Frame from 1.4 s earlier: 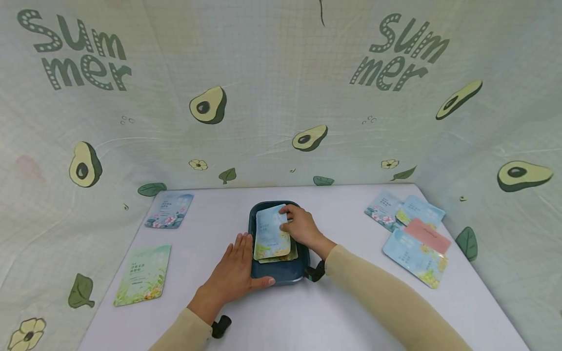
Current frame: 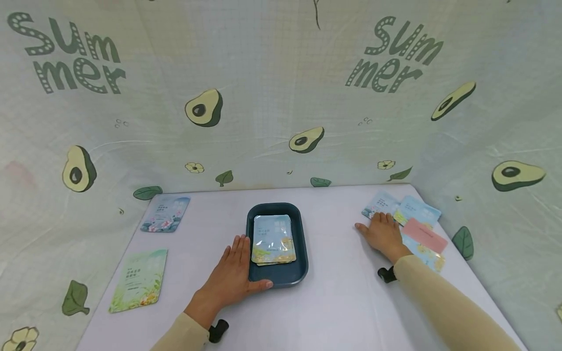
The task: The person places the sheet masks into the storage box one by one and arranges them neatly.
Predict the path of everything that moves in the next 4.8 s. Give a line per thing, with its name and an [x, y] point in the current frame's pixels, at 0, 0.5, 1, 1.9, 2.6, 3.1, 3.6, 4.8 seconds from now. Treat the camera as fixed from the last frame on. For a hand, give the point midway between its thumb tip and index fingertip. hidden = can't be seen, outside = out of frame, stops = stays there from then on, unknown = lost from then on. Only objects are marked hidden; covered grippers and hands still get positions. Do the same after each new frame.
blue sheet mask with pink lotus flowers: [383, 209] [368, 211] [334, 229] [334, 232] [334, 232] [330, 231] [330, 219] [308, 207]
right hand: [372, 221] [352, 226] [331, 258] [342, 224] [343, 225] [340, 220] [340, 211] [319, 197]

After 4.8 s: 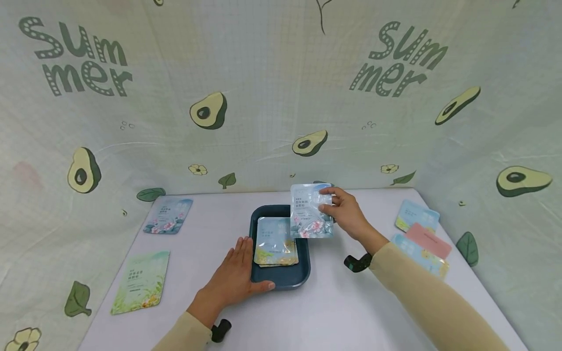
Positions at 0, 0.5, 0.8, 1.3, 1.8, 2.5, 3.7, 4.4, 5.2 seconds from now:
blue sheet mask with pink lotus flowers: [311, 211] [286, 223] [277, 229] [274, 233] [274, 236] [277, 240] stops
light blue sheet mask with yellow flowers: [417, 218] [417, 218] [417, 218] [417, 218] [417, 218] [417, 218] [372, 212] [337, 231] [335, 234]
right hand: [322, 201] [294, 212] [285, 218] [280, 222] [283, 227] [323, 215] [354, 228] [328, 240] [340, 228]

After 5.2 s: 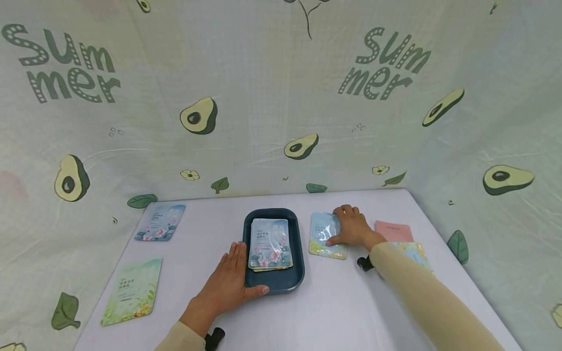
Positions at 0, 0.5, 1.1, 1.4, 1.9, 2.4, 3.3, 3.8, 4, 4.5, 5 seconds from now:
light blue sheet mask with yellow flowers: [328, 236] [327, 234] [324, 230] [325, 222] [323, 219] [318, 216] [290, 223] [269, 234] [266, 237] [267, 241] [269, 243]
right hand: [333, 230] [333, 230] [331, 220] [333, 213] [332, 207] [329, 204] [299, 211] [277, 221] [274, 224] [275, 227] [295, 218]

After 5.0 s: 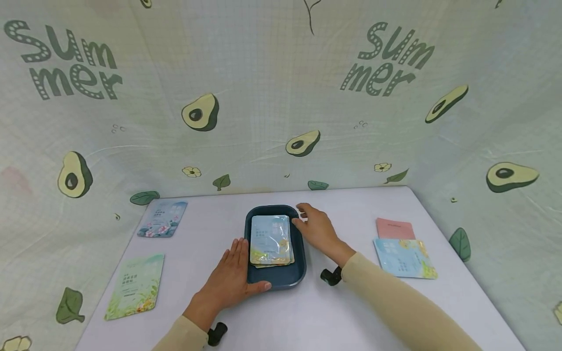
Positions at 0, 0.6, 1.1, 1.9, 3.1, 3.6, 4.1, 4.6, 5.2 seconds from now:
light blue sheet mask with yellow flowers: [405, 258] [405, 258] [387, 249] [346, 227] [330, 234] stops
right hand: [297, 215] [370, 247] [355, 259] [356, 237] [332, 228] [334, 229] [334, 233] [333, 225] [336, 223]

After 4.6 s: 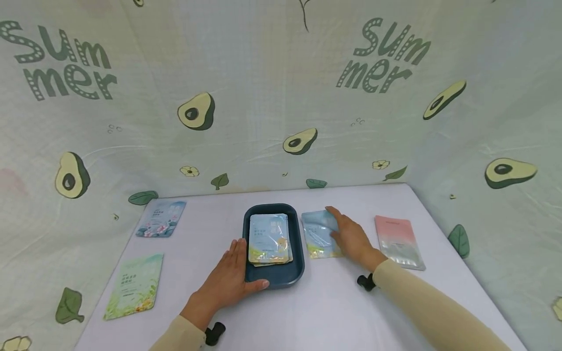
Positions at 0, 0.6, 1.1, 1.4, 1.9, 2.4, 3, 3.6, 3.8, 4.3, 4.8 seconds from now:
light blue sheet mask with yellow flowers: [321, 234] [324, 232] [322, 236] [321, 233] [320, 215] [302, 211] [277, 218] [267, 230] [267, 231] [267, 236] [267, 237]
right hand: [331, 223] [334, 221] [331, 227] [329, 221] [331, 203] [313, 198] [287, 206] [276, 218] [275, 220] [275, 224] [283, 218]

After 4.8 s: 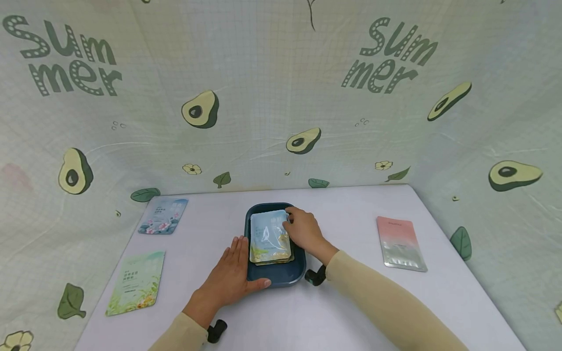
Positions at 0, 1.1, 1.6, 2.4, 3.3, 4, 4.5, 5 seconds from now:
pink and silver sheet mask: [401, 243] [400, 242] [361, 236] [327, 234] [329, 234] [328, 224] [326, 223] [324, 222]
right hand: [285, 218] [404, 245] [365, 243] [325, 226] [328, 225] [332, 210] stops

